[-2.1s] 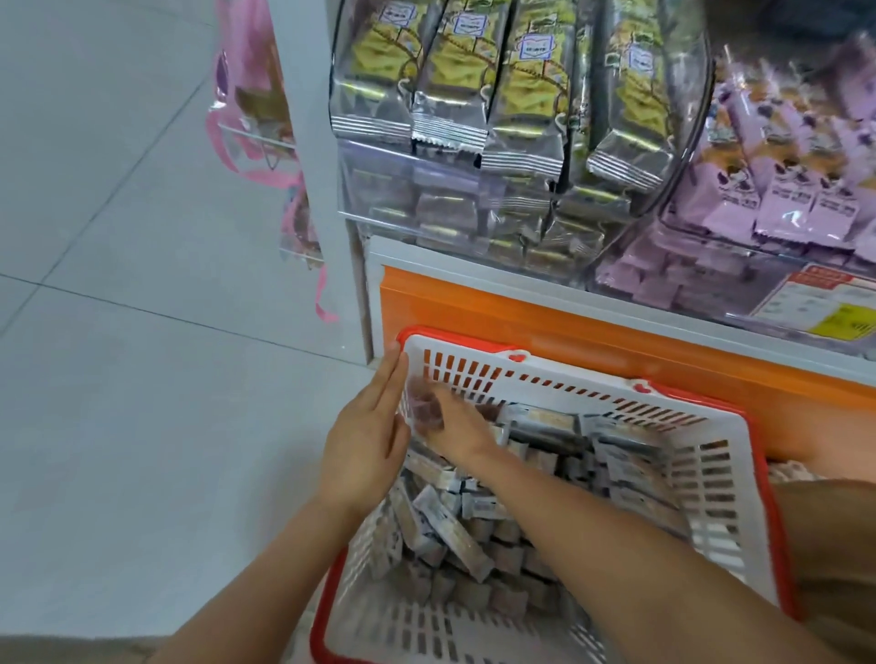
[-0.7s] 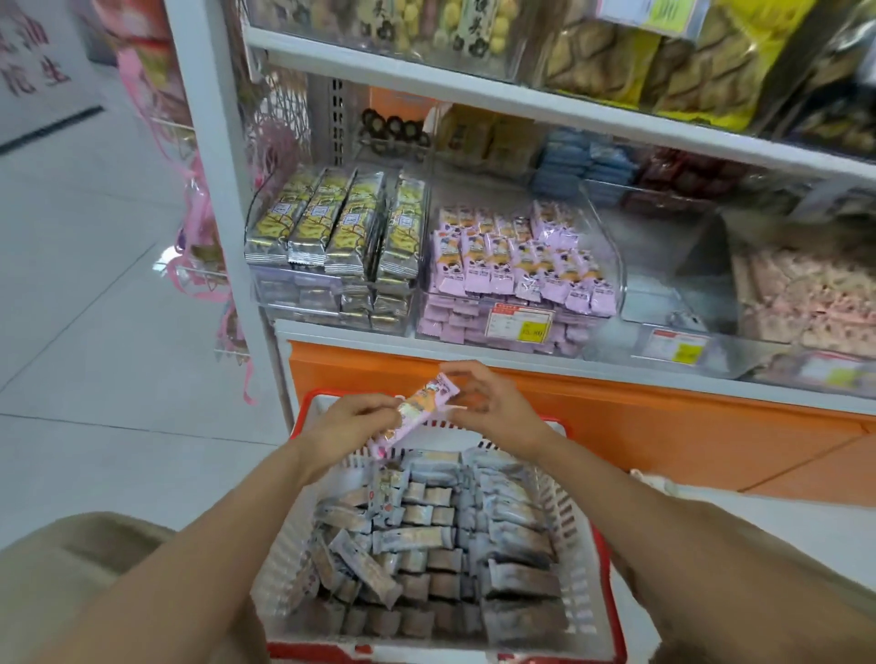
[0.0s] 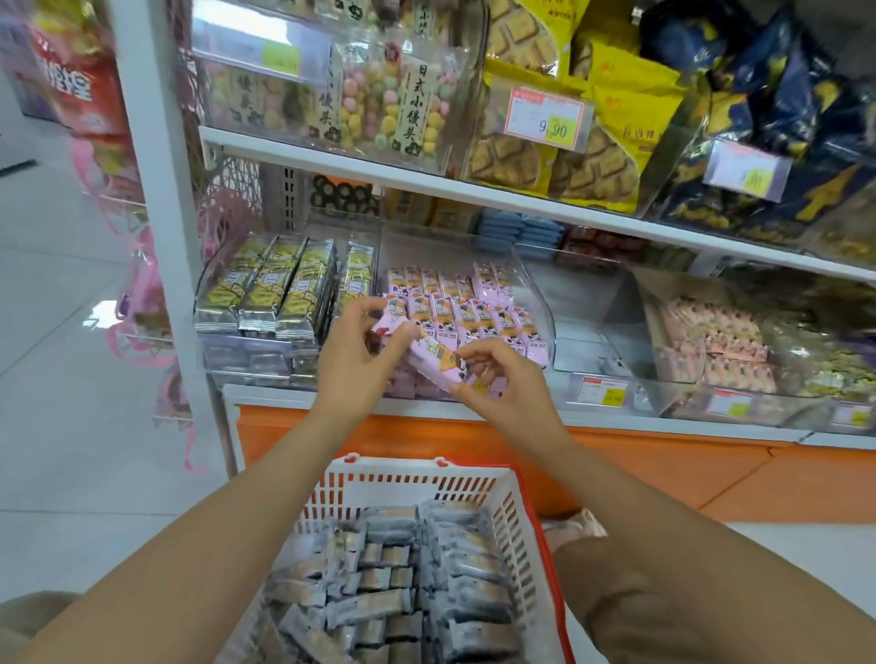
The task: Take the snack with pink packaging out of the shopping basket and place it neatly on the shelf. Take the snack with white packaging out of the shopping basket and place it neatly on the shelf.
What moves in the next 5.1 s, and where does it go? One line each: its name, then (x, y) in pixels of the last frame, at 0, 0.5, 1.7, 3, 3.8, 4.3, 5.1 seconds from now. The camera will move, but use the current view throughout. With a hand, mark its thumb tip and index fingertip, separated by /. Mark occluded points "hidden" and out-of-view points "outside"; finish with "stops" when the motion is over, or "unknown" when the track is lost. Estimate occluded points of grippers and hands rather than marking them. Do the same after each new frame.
pink snack packet: (423, 350) (469, 274) stops
white snack packet: hidden hidden hidden (485, 466) (614, 334) (593, 361) (591, 367)
left hand: (411, 320)/(389, 303) (384, 338)/(387, 318) (398, 491)/(408, 454) (462, 447)/(466, 449) (543, 377)/(554, 340) (542, 385)/(548, 348) (540, 393)/(547, 355)
right hand: (452, 385)/(457, 355) (475, 280)/(482, 273) (461, 457)/(460, 451) (503, 482)/(500, 460) (627, 345)/(636, 343) (606, 373)/(610, 362) (607, 349)/(604, 343)

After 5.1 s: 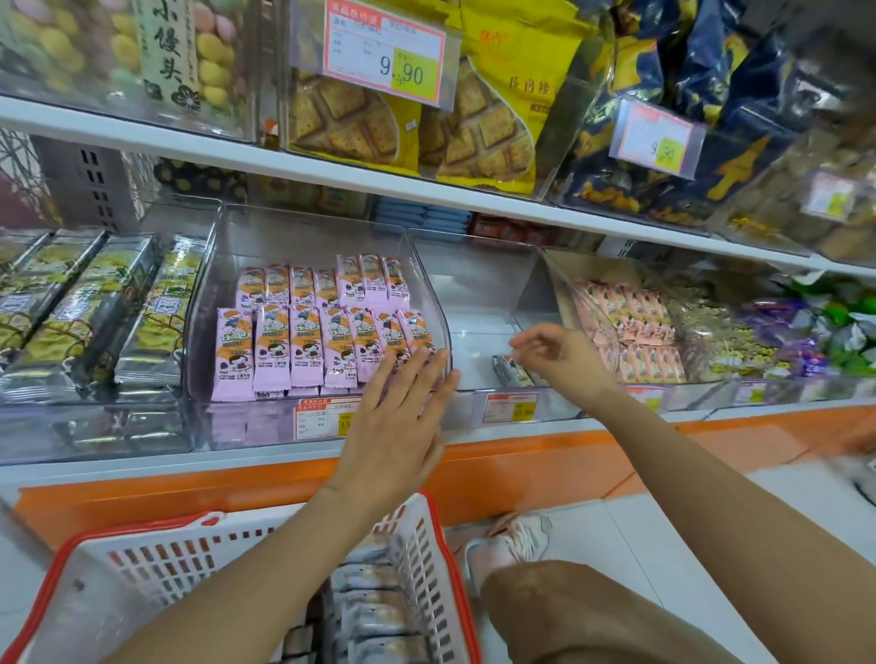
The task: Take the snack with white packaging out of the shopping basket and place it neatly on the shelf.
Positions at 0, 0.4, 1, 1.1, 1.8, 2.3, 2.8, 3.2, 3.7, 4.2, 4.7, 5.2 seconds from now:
white snack packet: hidden hidden (359, 593) (361, 588) (422, 492) (518, 345) (498, 368) (498, 368) (487, 370) stops
white snack packet: hidden hidden hidden hidden hidden hidden hidden hidden hidden hidden (373, 616) (391, 516)
left hand: (435, 424)/(444, 372) (342, 531)/(347, 498) (271, 623)/(285, 537) (280, 606)/(291, 534) (404, 501)/(411, 464) (428, 433)/(443, 374) (428, 435)/(441, 370) (424, 440)/(440, 372) (378, 497)/(394, 460) (259, 613)/(274, 526) (270, 592)/(285, 524) (376, 531)/(376, 499)
right hand: (514, 356)/(511, 349) (388, 483)/(383, 485) (353, 612)/(346, 587) (357, 598)/(345, 571) (448, 507)/(453, 481) (532, 355)/(537, 341) (510, 384)/(520, 375) (507, 375)/(522, 366) (450, 400)/(443, 395) (352, 594)/(360, 574) (355, 599)/(349, 572) (421, 525)/(418, 502)

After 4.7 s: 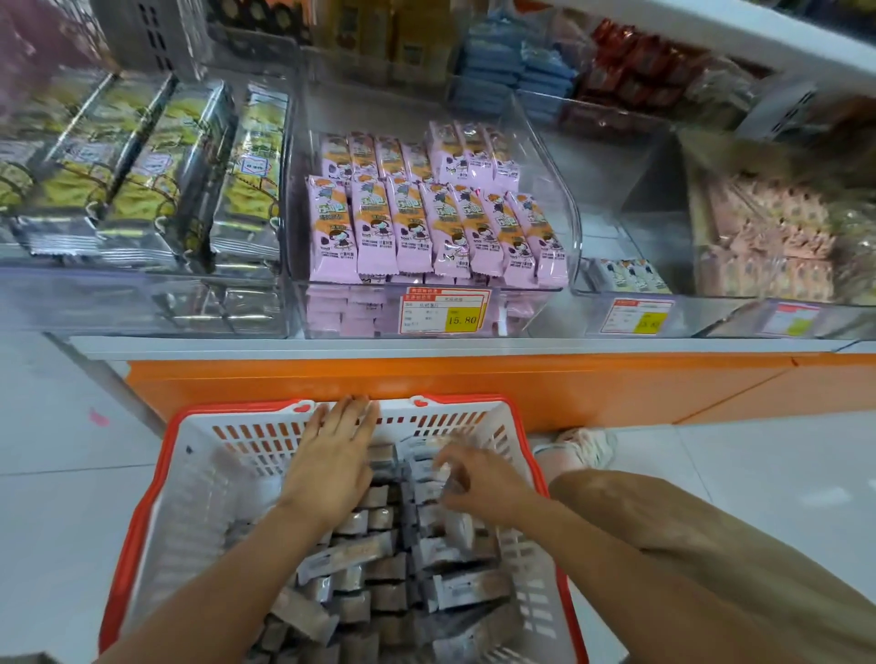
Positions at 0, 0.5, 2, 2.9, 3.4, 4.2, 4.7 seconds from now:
white snack packet: (456, 509) (491, 422) (587, 275) stops
white snack packet: hidden hidden hidden hidden (423, 490) (452, 476) (474, 418)
left hand: (358, 477)/(369, 418) (477, 436)/(474, 404) (511, 348)/(540, 266) (368, 471)/(376, 400) (340, 498)/(357, 420) (374, 456)/(377, 396) (458, 431)/(461, 401)
right hand: (440, 493)/(432, 469) (528, 435)/(527, 412) (612, 286)/(623, 288) (443, 457)/(438, 449) (417, 507)/(416, 477) (442, 483)/(447, 463) (512, 433)/(510, 412)

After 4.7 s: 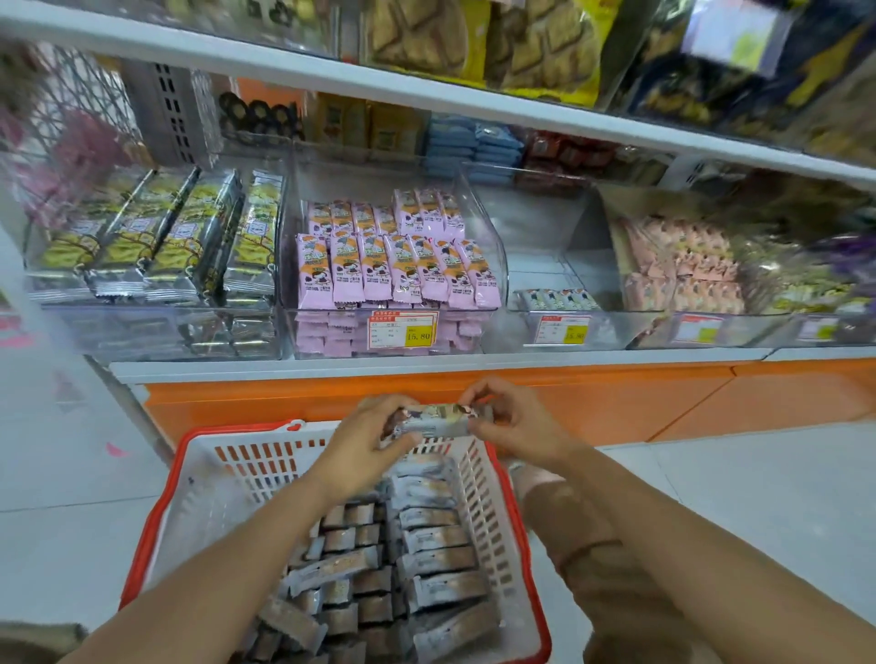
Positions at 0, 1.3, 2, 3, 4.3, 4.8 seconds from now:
white snack packet: (435, 419) (523, 299) stops
white snack packet: hidden hidden hidden (409, 467) (541, 283) (516, 303)
left hand: (422, 430)/(424, 405) (445, 356)/(457, 298) (386, 459)/(397, 411) (357, 494)/(362, 431) (441, 367)/(450, 296) (437, 363)/(449, 297)
right hand: (464, 426)/(460, 408) (521, 307)/(535, 307) (428, 418)/(425, 416) (414, 465)/(418, 453) (555, 280)/(564, 279) (507, 307)/(523, 306)

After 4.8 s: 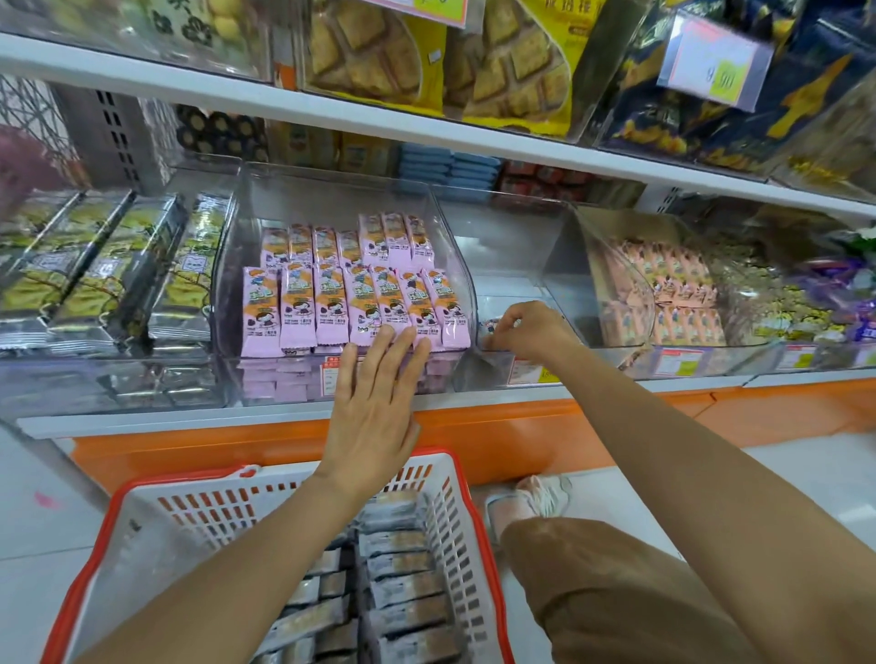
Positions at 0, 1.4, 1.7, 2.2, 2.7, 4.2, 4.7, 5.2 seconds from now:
white snack packet: (490, 335) (482, 363) stops
white snack packet: hidden (372, 511) (364, 515) (365, 514) (392, 478) (490, 334) (483, 335) (479, 336)
left hand: (403, 406)/(414, 336) (292, 558)/(301, 476) (294, 547)/(308, 473) (308, 536)/(316, 471) (379, 491)/(385, 465) (408, 401)/(417, 337) stops
right hand: (480, 340)/(497, 339) (379, 509)/(374, 492) (374, 545)/(367, 511) (362, 510)/(365, 486) (411, 489)/(419, 461) (481, 323)/(479, 322) (486, 336)/(486, 336) (480, 340)/(478, 348)

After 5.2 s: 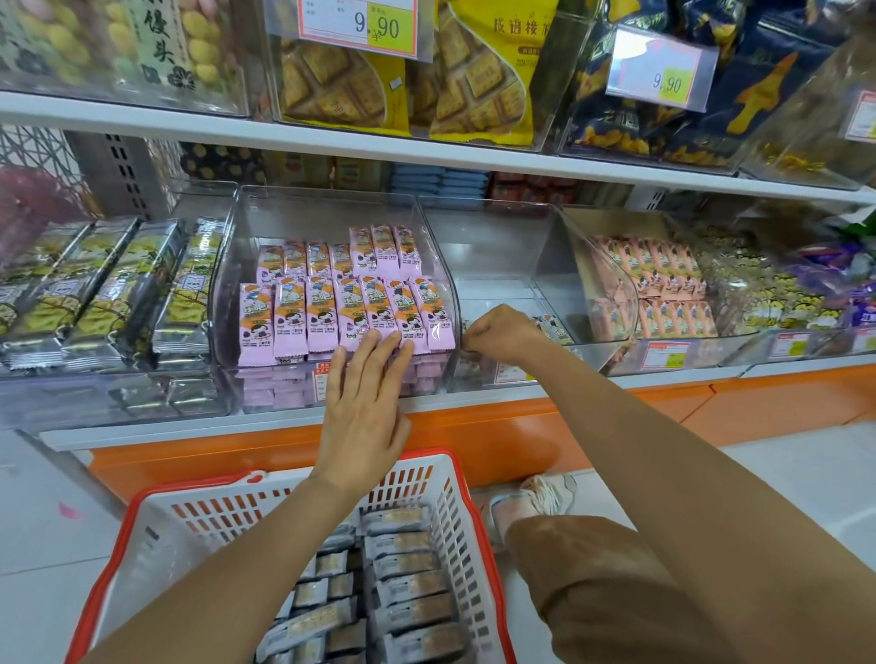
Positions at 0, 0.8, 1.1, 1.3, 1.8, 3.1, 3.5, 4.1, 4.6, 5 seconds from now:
white snack packet: hidden hidden hidden hidden (383, 583) (486, 390) (505, 316) (471, 317) (460, 301) (447, 302)
left hand: (398, 403)/(406, 342) (398, 422)/(408, 371) (365, 464)/(377, 438) (329, 513)/(343, 461) (309, 547)/(315, 478) (376, 423)/(374, 380) (417, 392)/(411, 336) (419, 391)/(411, 335) (413, 377)/(411, 326) (410, 378)/(412, 324)
right hand: (469, 342)/(468, 350) (473, 345)/(465, 339) (405, 419)/(399, 419) (386, 481)/(382, 480) (384, 601)/(376, 581) (521, 390)/(506, 372) (511, 319)/(515, 305) (469, 318)/(473, 311) (447, 305)/(452, 293) (447, 315)/(434, 305)

